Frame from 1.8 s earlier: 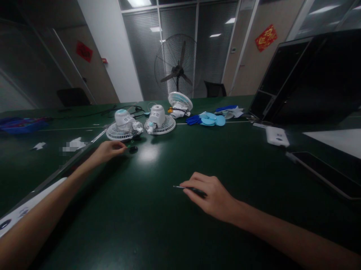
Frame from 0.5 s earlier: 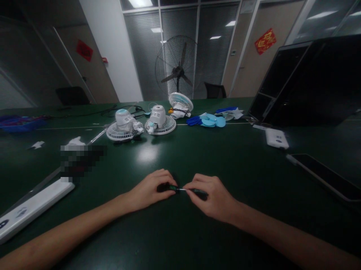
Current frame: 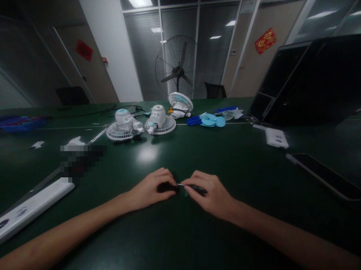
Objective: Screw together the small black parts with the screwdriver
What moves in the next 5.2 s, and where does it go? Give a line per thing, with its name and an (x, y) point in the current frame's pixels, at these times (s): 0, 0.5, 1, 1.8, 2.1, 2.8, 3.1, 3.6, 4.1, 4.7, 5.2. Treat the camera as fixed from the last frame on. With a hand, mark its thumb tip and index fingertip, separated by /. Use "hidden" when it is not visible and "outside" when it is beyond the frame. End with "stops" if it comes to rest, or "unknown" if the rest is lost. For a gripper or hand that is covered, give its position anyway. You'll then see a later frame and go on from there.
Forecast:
small screwdriver with dark handle: (193, 187) (198, 179) (203, 174) (202, 177) (201, 177) (202, 178) (200, 178) (194, 188) (192, 187) (198, 183) (199, 183)
small round black plastic part: (168, 187) (149, 154) (135, 149) (135, 149) (135, 149) (135, 150) (136, 152) (169, 184) (173, 185) (170, 193) (134, 152)
tiny green circuit board: (186, 194) (186, 194) hidden hidden hidden (136, 148) (147, 158) (172, 184) (172, 188) hidden hidden
left hand: (174, 194)/(177, 189) (151, 158)/(152, 155) (173, 198)/(190, 188) (132, 146)/(131, 144) (133, 147)/(134, 145) (135, 150)/(138, 143) (141, 154)/(143, 144) (170, 188)/(179, 173) (171, 191)/(181, 174) (171, 199)/(184, 187) (138, 154)/(140, 143)
right hand: (188, 188)/(181, 185) (194, 178)/(188, 176) (198, 174)/(192, 173) (197, 177)/(190, 174) (196, 177)/(189, 175) (196, 178)/(190, 175) (194, 178)/(188, 176) (189, 189)/(183, 187) (186, 188)/(179, 184) (192, 182)/(185, 180) (193, 182)/(186, 180)

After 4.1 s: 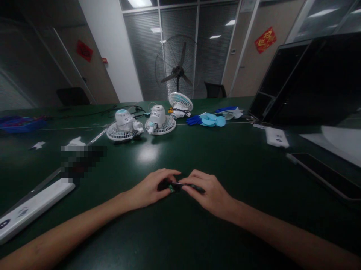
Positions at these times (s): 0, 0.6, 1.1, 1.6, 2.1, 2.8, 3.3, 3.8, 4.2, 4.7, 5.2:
small screwdriver with dark handle: (191, 187) (197, 183) (198, 183) (198, 183) (198, 183) (198, 182) (193, 190) (189, 189) (194, 185) stops
small round black plastic part: (172, 185) (170, 193) (133, 152) (128, 149) (128, 149) (128, 149) (166, 186) (168, 187) (169, 184) (126, 146) (127, 147)
tiny green circuit board: (171, 188) hidden hidden hidden hidden (129, 148) (173, 186) hidden hidden hidden hidden
left hand: (170, 191)/(181, 174) (170, 199)/(183, 187) (137, 154)/(139, 143) (127, 149)/(129, 147) (128, 147)/(127, 146) (131, 151)/(130, 149) (171, 191)/(174, 187) (174, 193)/(177, 189) (167, 187)/(173, 184) (128, 150)/(128, 147) (121, 151)/(120, 149)
right hand: (185, 188)/(178, 184) (191, 182)/(184, 180) (192, 182)/(185, 179) (192, 182)/(185, 180) (193, 182)/(186, 180) (192, 182)/(185, 180) (188, 190)/(182, 188) (185, 190)/(177, 185) (189, 185)/(182, 182) stops

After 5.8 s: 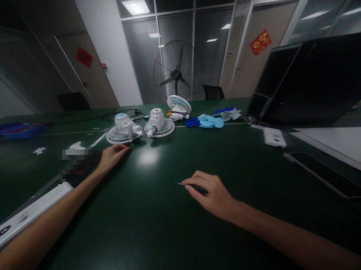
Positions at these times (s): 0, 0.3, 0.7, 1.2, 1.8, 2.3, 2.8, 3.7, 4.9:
small round black plastic part: (127, 150) (127, 150) (157, 169) (167, 184) (170, 188) (137, 153) stops
tiny green circuit board: hidden hidden (162, 169) (173, 184) hidden hidden hidden hidden hidden
left hand: (128, 149)/(127, 149) (129, 149)/(127, 149) (161, 171)/(161, 171) (171, 190)/(175, 186) (170, 196)/(180, 182) (139, 157)/(142, 149) (129, 160)/(128, 157) (130, 155)/(138, 146) (133, 148)/(133, 148)

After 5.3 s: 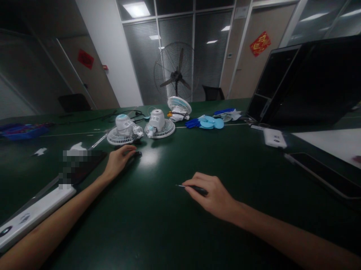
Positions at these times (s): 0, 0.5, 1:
left hand: (136, 151)/(136, 149) (139, 153)/(138, 149) (143, 157)/(143, 155)

